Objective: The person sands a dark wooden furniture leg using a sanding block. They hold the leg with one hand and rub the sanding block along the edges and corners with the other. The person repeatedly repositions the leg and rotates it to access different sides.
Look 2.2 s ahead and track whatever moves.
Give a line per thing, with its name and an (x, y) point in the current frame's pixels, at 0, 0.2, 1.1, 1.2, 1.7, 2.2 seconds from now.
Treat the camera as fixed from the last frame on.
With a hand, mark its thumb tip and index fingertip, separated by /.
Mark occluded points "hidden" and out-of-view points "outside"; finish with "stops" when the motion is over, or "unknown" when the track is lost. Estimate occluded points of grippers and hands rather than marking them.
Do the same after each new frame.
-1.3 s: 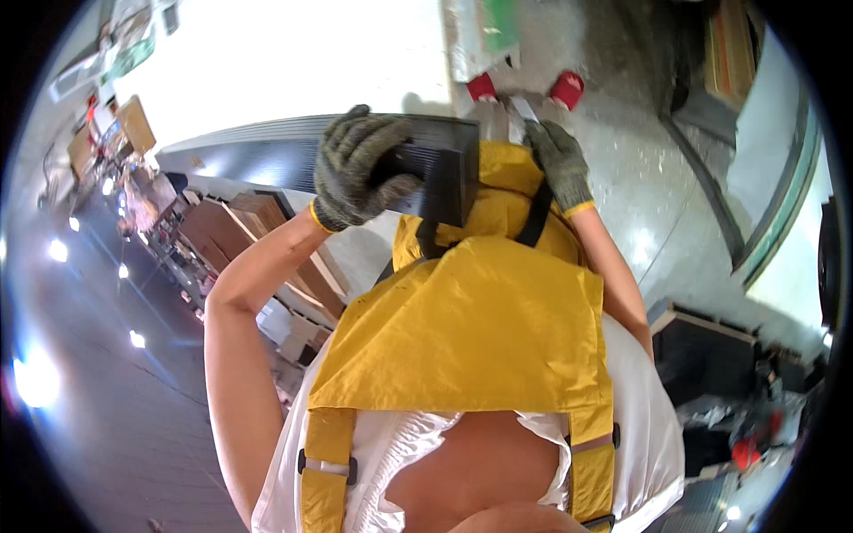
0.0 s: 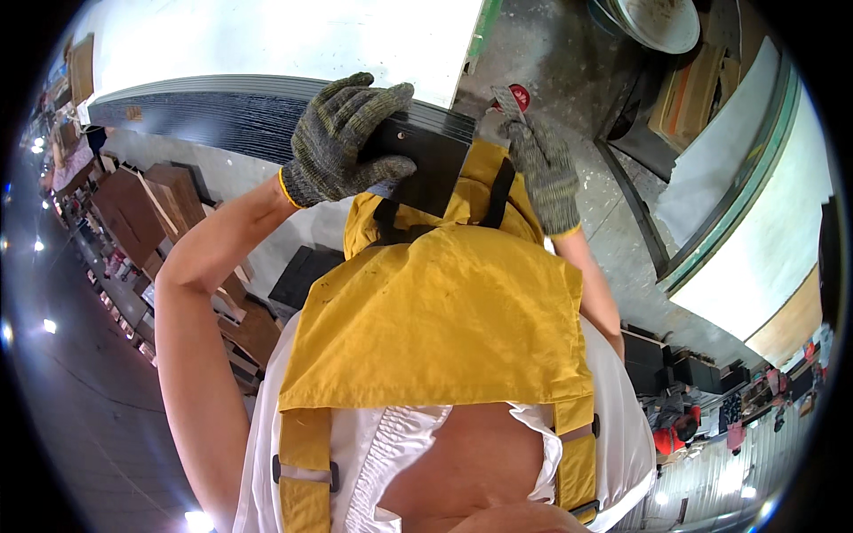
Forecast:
small flat metal scraper: (508, 104) (477, 110) (473, 117) (467, 124) (471, 115) (474, 114)
left hand: (407, 165)/(406, 93) (409, 166)/(408, 93) (409, 167)/(412, 93) (412, 166)/(415, 93) (408, 161)/(407, 76) (411, 162)/(406, 76)
right hand: (510, 147)/(503, 124) (492, 144)/(488, 121) (479, 157)/(472, 135) (466, 174)/(458, 150) (482, 147)/(489, 123) (490, 142)/(488, 115)

